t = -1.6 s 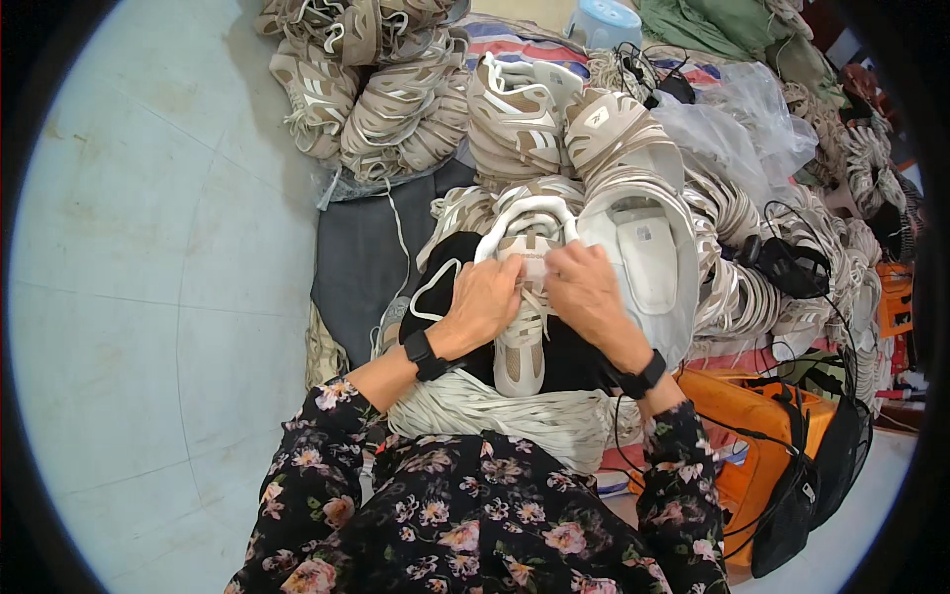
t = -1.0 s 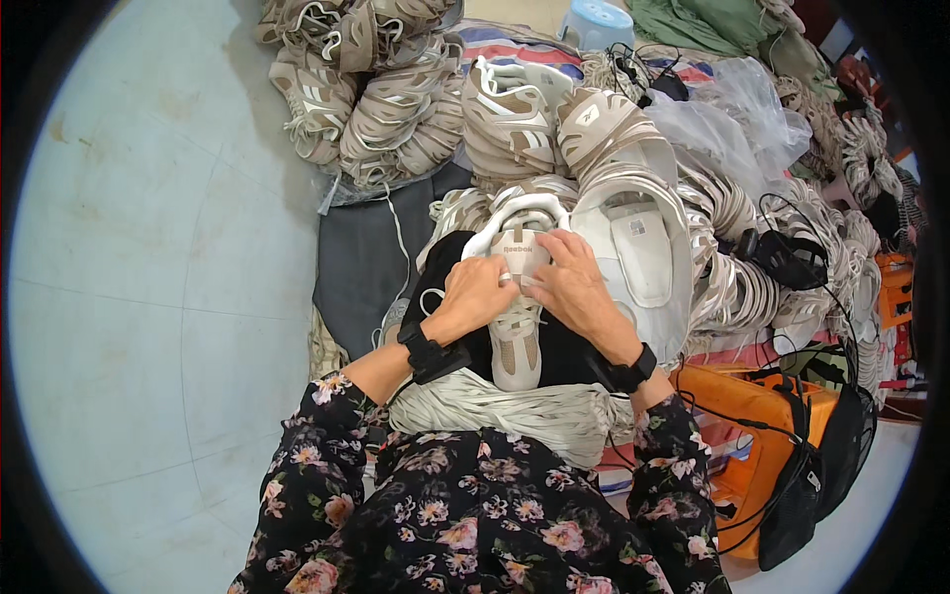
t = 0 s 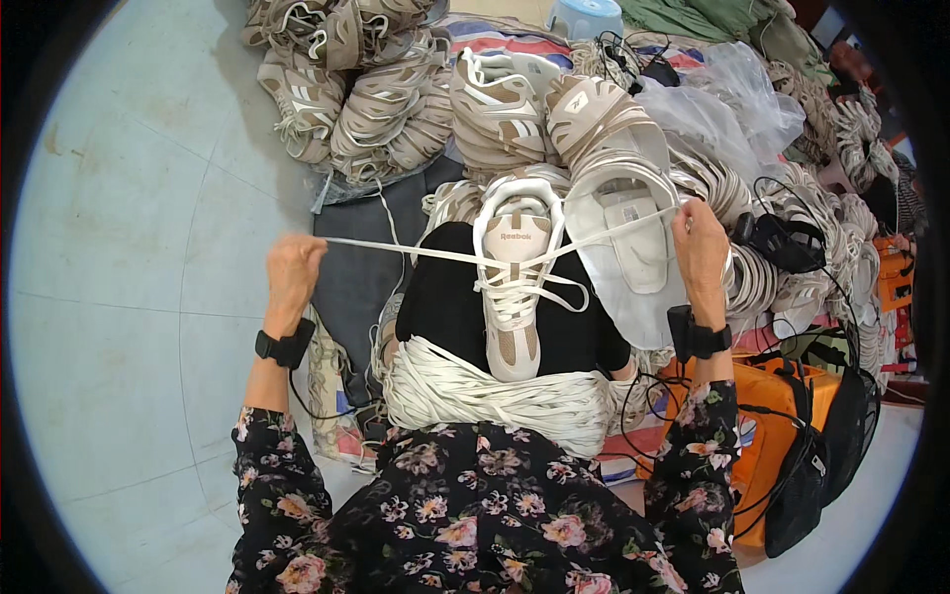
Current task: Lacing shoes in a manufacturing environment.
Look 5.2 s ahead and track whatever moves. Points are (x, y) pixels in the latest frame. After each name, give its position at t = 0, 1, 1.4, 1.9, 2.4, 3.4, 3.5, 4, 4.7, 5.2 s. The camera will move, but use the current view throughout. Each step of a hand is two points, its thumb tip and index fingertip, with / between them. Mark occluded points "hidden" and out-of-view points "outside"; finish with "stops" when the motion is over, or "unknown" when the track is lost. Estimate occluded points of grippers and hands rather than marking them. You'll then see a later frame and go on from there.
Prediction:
left hand: (327, 250)/(328, 247) (323, 205)/(318, 196) (463, 283)/(467, 253) (500, 295)/(495, 284) (479, 307)/(474, 295) (471, 274)/(483, 267) (472, 279)/(482, 266) (488, 282)/(486, 264) (497, 280)/(487, 261) (499, 277)/(496, 260)
right hand: (684, 213)/(690, 206) (565, 293)/(561, 269) (545, 267)/(550, 253) (597, 257)/(605, 262) (553, 282)/(552, 270) (560, 258)/(561, 260) (552, 262)/(549, 278) (540, 269)/(538, 291) (543, 273)/(543, 274) (554, 262)/(556, 258)

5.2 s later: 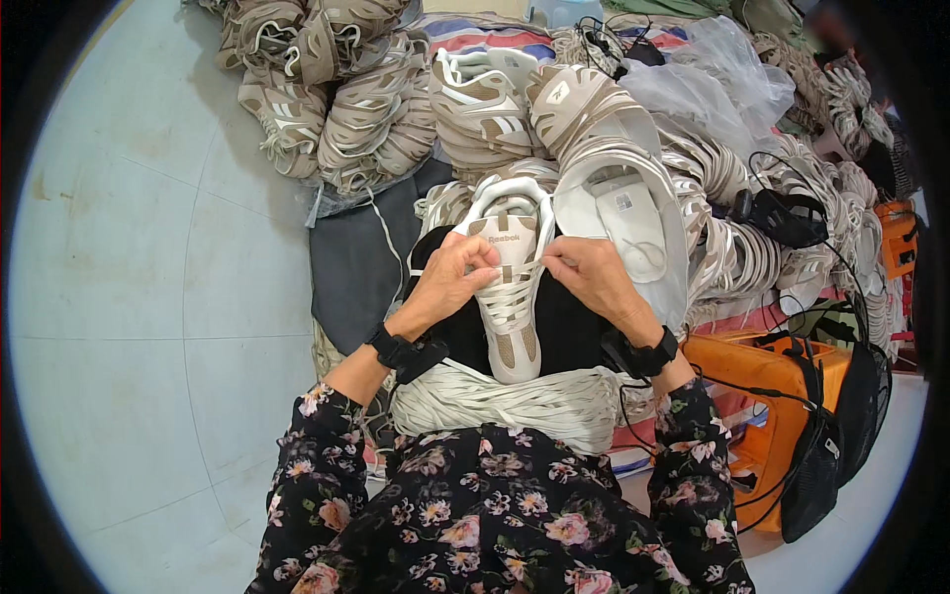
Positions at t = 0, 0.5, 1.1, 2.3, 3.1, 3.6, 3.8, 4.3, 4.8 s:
left hand: (496, 279)/(492, 261) (477, 279)/(478, 262) (474, 292)/(481, 260) (495, 264)/(488, 266) (455, 290)/(453, 284) (367, 312)/(370, 318) (293, 351)/(296, 355) (208, 394)/(205, 388) (343, 234)/(342, 211)
right hand: (551, 259)/(553, 255) (552, 272)/(542, 258) (557, 276)/(557, 270) (531, 266)/(539, 272) (544, 260)/(540, 244) (639, 262)/(637, 258) (756, 263)/(753, 258) (823, 309)/(826, 301) (590, 258)/(586, 237)

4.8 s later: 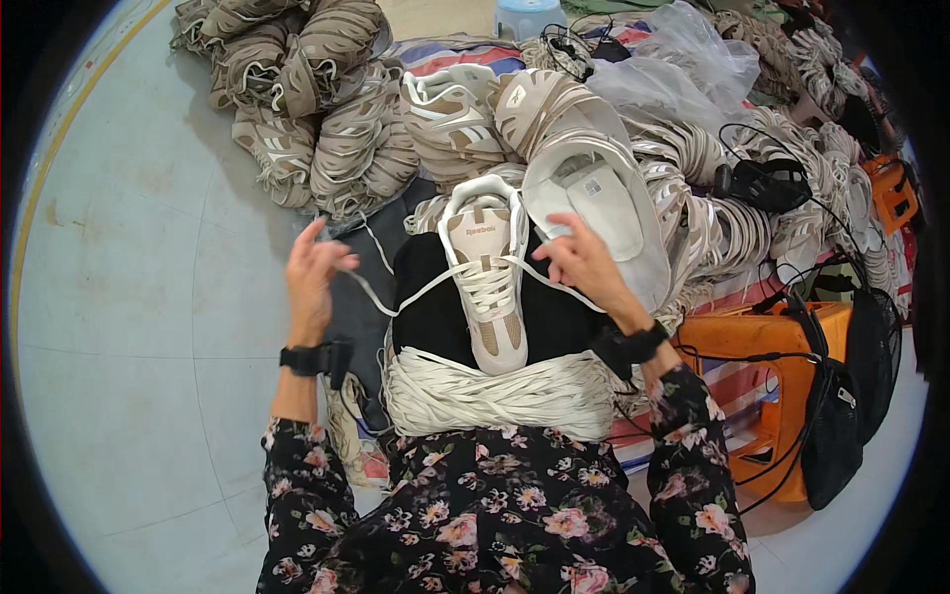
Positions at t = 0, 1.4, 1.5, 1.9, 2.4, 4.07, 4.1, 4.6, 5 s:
left hand: (329, 248)/(327, 228) (451, 272)/(459, 273) (461, 279)/(467, 282) (468, 274)/(467, 276) (454, 277)/(452, 278) (471, 237)/(470, 232) (474, 235)/(473, 231) (509, 253)/(509, 248) (424, 226)/(421, 224)
right hand: (561, 243)/(556, 224) (480, 255)/(475, 245) (483, 260)/(477, 250) (483, 270)/(476, 261) (560, 196)/(559, 190) (588, 160)/(578, 171) (587, 160)/(577, 171) (528, 262)/(534, 260) (569, 210)/(567, 207)

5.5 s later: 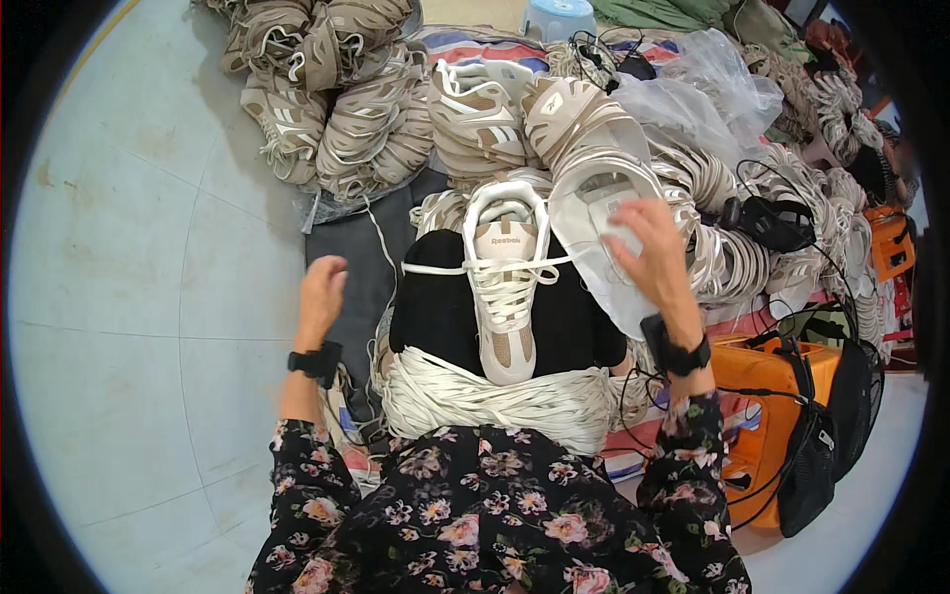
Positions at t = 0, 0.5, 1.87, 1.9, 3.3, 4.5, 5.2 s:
left hand: (339, 270)/(338, 260) (483, 266)/(479, 253) (263, 324)/(265, 317) (260, 325)/(261, 319) (530, 257)/(534, 257) (474, 267)/(470, 265) (446, 250)/(439, 228)
right hand: (605, 242)/(611, 224) (550, 289)/(548, 275) (774, 241)/(774, 239) (781, 246)/(782, 241) (546, 258)/(551, 266) (496, 272)/(486, 260) (593, 236)/(594, 202)

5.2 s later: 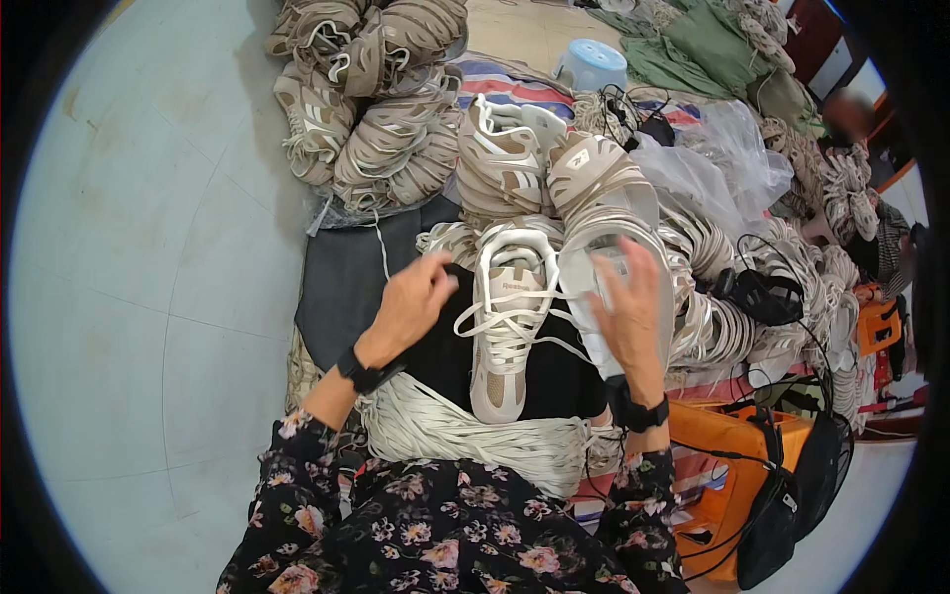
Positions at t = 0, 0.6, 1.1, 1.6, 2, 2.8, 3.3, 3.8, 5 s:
left hand: (458, 285)/(456, 262) (516, 295)/(512, 291) (330, 278)/(326, 279) (478, 283)/(475, 270) (471, 316)/(464, 310) (473, 300)/(478, 275) (478, 308)/(476, 297) (406, 319)/(414, 317) (463, 297)/(469, 293)
right hand: (598, 294)/(606, 263) (542, 316)/(539, 300) (547, 301)/(546, 297) (604, 317)/(608, 312) (670, 327)/(668, 319) (688, 312)/(686, 296) (586, 314)/(580, 315) (560, 304)/(556, 305) (563, 293)/(562, 279)

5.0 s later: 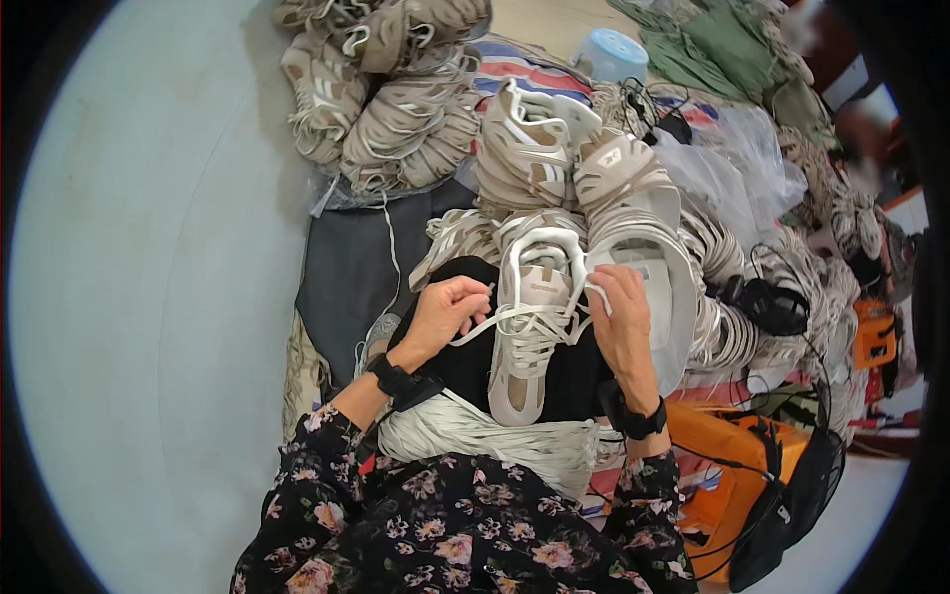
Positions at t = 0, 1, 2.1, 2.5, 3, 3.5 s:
left hand: (481, 293)/(487, 290) (505, 293)/(498, 286) (557, 297)/(559, 290) (491, 251)/(486, 253) (489, 324)/(514, 295) (504, 341)/(501, 328)
right hand: (587, 296)/(587, 283) (524, 299)/(523, 296) (575, 307)/(576, 293) (566, 302)/(570, 296) (566, 327)/(565, 293) (562, 351)/(572, 337)

